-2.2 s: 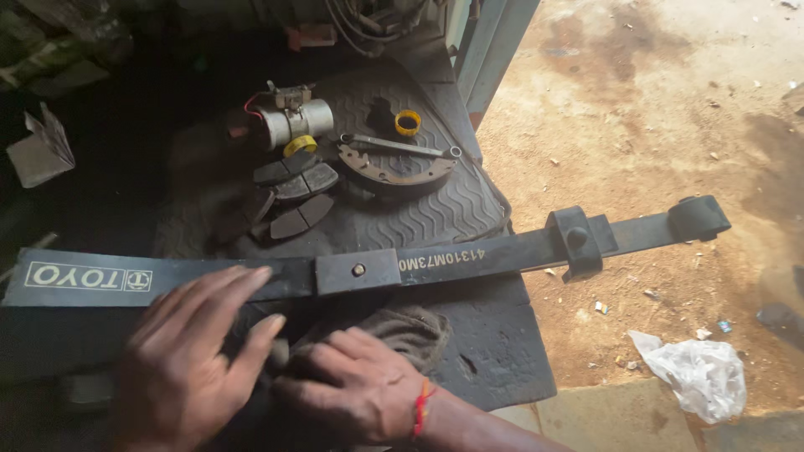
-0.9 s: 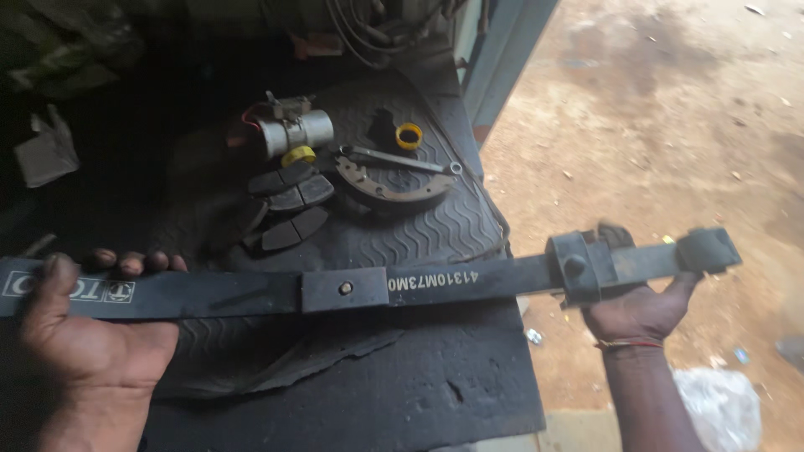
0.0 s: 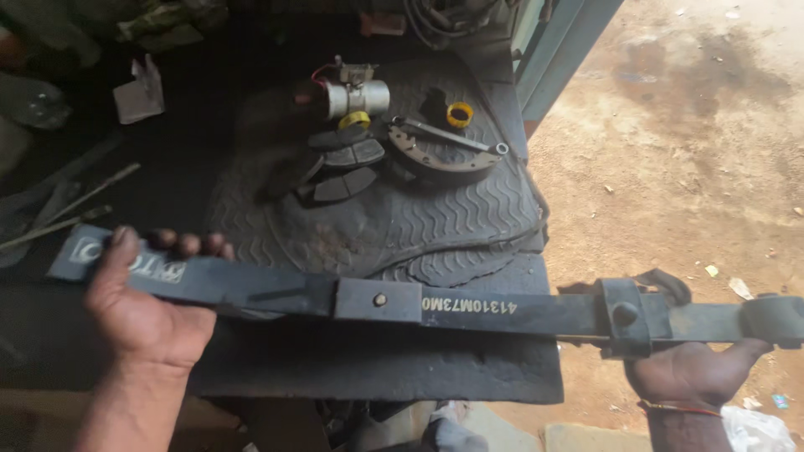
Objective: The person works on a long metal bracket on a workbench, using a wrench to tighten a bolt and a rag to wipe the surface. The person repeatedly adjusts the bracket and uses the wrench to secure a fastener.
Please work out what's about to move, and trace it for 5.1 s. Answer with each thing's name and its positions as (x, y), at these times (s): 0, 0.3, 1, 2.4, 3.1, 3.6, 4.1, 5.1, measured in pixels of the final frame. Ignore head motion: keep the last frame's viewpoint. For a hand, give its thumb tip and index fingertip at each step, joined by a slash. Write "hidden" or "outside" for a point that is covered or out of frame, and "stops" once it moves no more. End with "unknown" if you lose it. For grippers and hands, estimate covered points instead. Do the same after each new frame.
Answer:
long metal leaf spring bracket: (382, 300) (379, 298) (386, 312) (367, 294) (367, 294) (367, 294) (370, 298) (385, 313)
dark cloth rag: (634, 301) (650, 364) (464, 249) (468, 259) (494, 249) stops
rectangular metal plate with hole: (378, 300) (374, 298) (387, 313) (337, 249) (316, 249) stops
curved brake shoe: (442, 167) (442, 167) (442, 167) (333, 213) (323, 214) stops
left hand: (123, 232)/(161, 240) (198, 310)/(215, 319) (377, 341)/(380, 276) (329, 264)/(320, 230) (298, 257)/(279, 217) (258, 253)/(239, 210) (98, 237)/(103, 205) (158, 293)/(146, 285)
right hand: (779, 336)/(666, 284) (750, 331)/(662, 300) (445, 243)/(445, 219) (463, 211)/(460, 199) (419, 199)/(427, 198) (422, 191)/(425, 188) (728, 300)/(714, 309) (657, 250)/(654, 261)

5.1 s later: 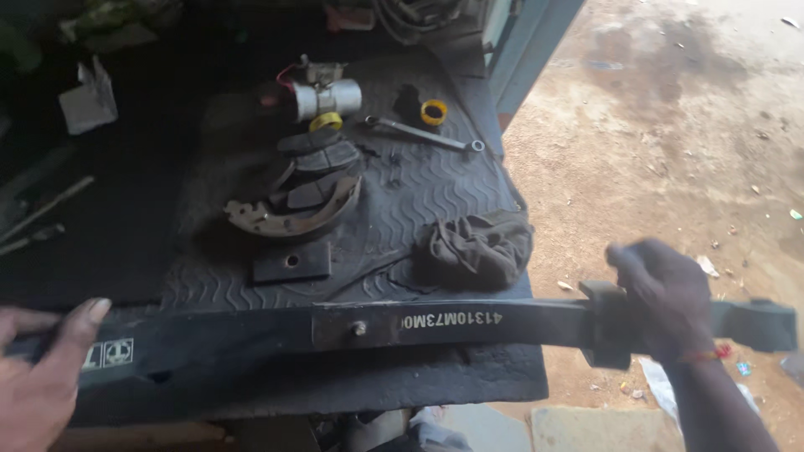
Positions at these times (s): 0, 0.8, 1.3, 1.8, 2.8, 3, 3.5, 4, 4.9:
long metal leaf spring bracket: (362, 328) (352, 333) (365, 331) (364, 342) (351, 308) (357, 332) (414, 323) (322, 341) (297, 296)
left hand: (103, 322)/(88, 313) (48, 385)/(82, 401) (205, 374)/(179, 335) (214, 376)/(207, 339) (153, 351)/(187, 283) (206, 370)/(214, 287) (281, 347)/(270, 283) (166, 370)/(170, 300) (272, 314)/(273, 256)
right hand: (631, 251)/(628, 262) (632, 322)/(636, 328) (652, 321)/(654, 319) (602, 350)/(590, 342) (608, 271)/(603, 264) (579, 277)/(584, 267) (618, 262)/(604, 281) (601, 247)/(597, 267) (549, 226)/(543, 232)

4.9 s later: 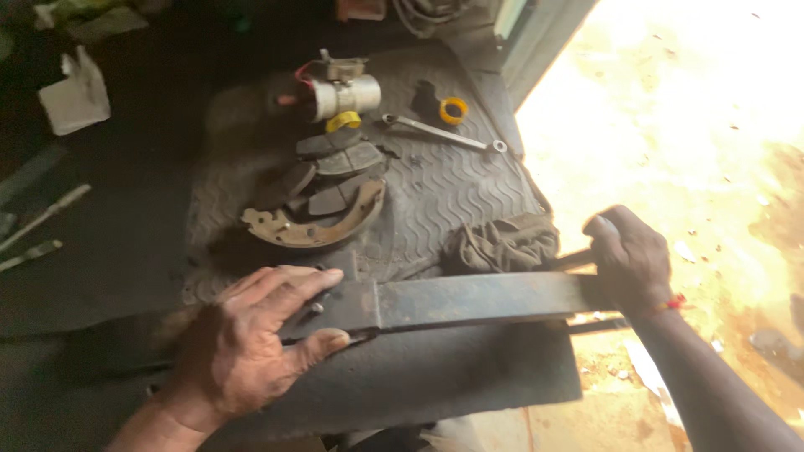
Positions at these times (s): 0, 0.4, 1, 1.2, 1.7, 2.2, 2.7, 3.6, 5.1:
long metal leaf spring bracket: (345, 308) (357, 304) (360, 319) (365, 330) (427, 321) (357, 311) (358, 307) (362, 305) (336, 304)
left hand: (347, 339)/(332, 274) (360, 343)/(335, 280) (566, 354)/(564, 331) (608, 355)/(606, 338) (423, 301)/(424, 303) (330, 328)/(326, 293) (334, 329)/(310, 264) (338, 327)/(307, 237) (229, 177)/(205, 144)
right hand: (598, 224)/(588, 229) (654, 248)/(639, 248) (601, 272)/(564, 269) (596, 316)/(561, 274) (575, 274)/(556, 260) (554, 252)/(543, 247) (553, 254)/(541, 249) (551, 253)/(542, 246) (485, 125)/(469, 103)

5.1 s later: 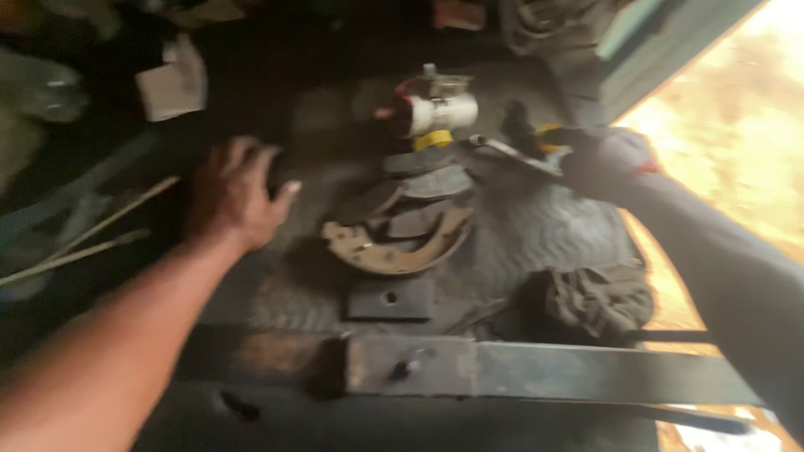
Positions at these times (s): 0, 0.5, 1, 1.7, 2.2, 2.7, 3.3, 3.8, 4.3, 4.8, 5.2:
long metal leaf spring bracket: (412, 367) (412, 367) (412, 367) (412, 378) (416, 378) (416, 373) (402, 373) (388, 370) (390, 366) stops
small metal nut: (410, 364) (410, 364) (427, 346) (428, 351) (430, 354) (419, 354) hidden hidden hidden hidden hidden
left hand: (292, 189)/(272, 151) (290, 185)/(272, 148) (292, 183)/(275, 149) (391, 442)/(378, 323) (386, 427)/(376, 340) (382, 426)/(370, 337) (386, 422)/(375, 336) (386, 419)/(373, 337) (384, 419)/(374, 339) (388, 419)/(382, 330) (388, 417)/(377, 330)
right hand: (569, 165)/(552, 139) (588, 236)/(566, 216) (499, 406)/(427, 347) outside/(404, 374) outside/(419, 371) outside/(403, 415) (401, 406)/(402, 395) (398, 407)/(404, 398) (402, 393)/(417, 393) (395, 415)/(407, 401) (401, 404)/(410, 394)

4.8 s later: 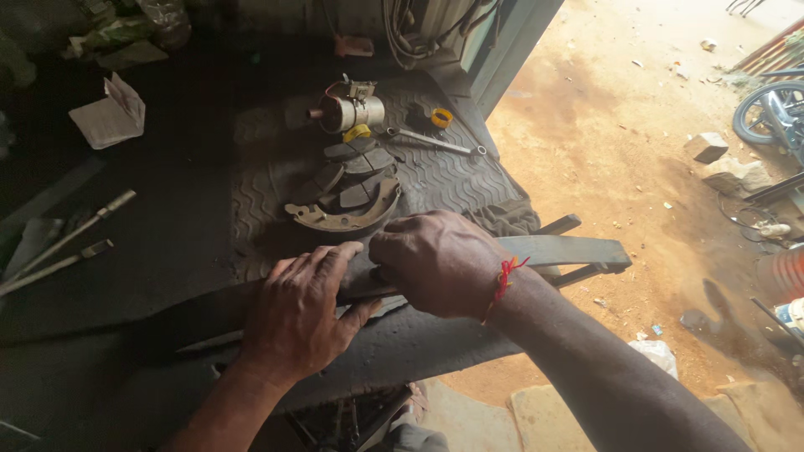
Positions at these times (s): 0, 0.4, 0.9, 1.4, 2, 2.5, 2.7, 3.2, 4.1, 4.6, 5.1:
long metal leaf spring bracket: (367, 276) (367, 271) (391, 274) (382, 267) stops
small metal nut: hidden hidden hidden (387, 262) (387, 262) (408, 234) (417, 221) (397, 269) (397, 264) (398, 262) hidden
left hand: (376, 306)/(358, 241) (376, 305)/(354, 241) (383, 306)/(357, 243) (328, 252)/(318, 218) (305, 221)/(287, 178) (301, 221)/(280, 183) (307, 216)/(285, 179) (306, 210)/(281, 173) (309, 209)/(281, 172) (308, 210)/(281, 172) (305, 193)/(280, 152)
right hand: (383, 278)/(390, 265) (385, 270)/(390, 263) (433, 216)/(428, 203) (484, 209)/(487, 189) (437, 230)/(423, 224) (401, 243)/(395, 238) (415, 215)/(410, 210) (404, 258)/(394, 256) (395, 254)/(392, 252) (393, 254)/(382, 249) (383, 256)/(393, 254)

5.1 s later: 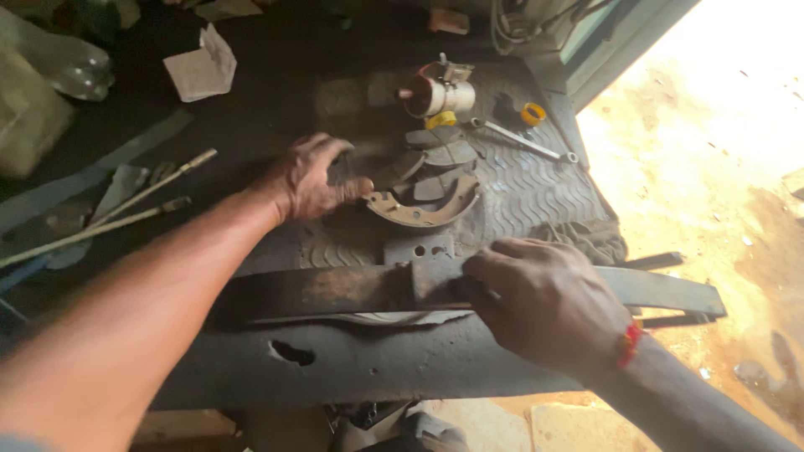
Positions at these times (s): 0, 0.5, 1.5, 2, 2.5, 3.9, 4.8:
long metal leaf spring bracket: (446, 284) (446, 284) (446, 284) (446, 284) (446, 284) (478, 297) (477, 299)
left hand: (374, 192)/(352, 142) (449, 305)/(423, 222) (397, 249)/(388, 213) (397, 253)/(388, 214) (404, 254)/(393, 217) (473, 316)/(481, 283) (475, 309)/(474, 288)
right hand: (460, 287)/(470, 285) (463, 298)/(473, 296) (472, 302)/(457, 300) (468, 307)/(460, 296) (477, 304)/(449, 302) (508, 342)/(518, 325) (499, 344)/(510, 334)

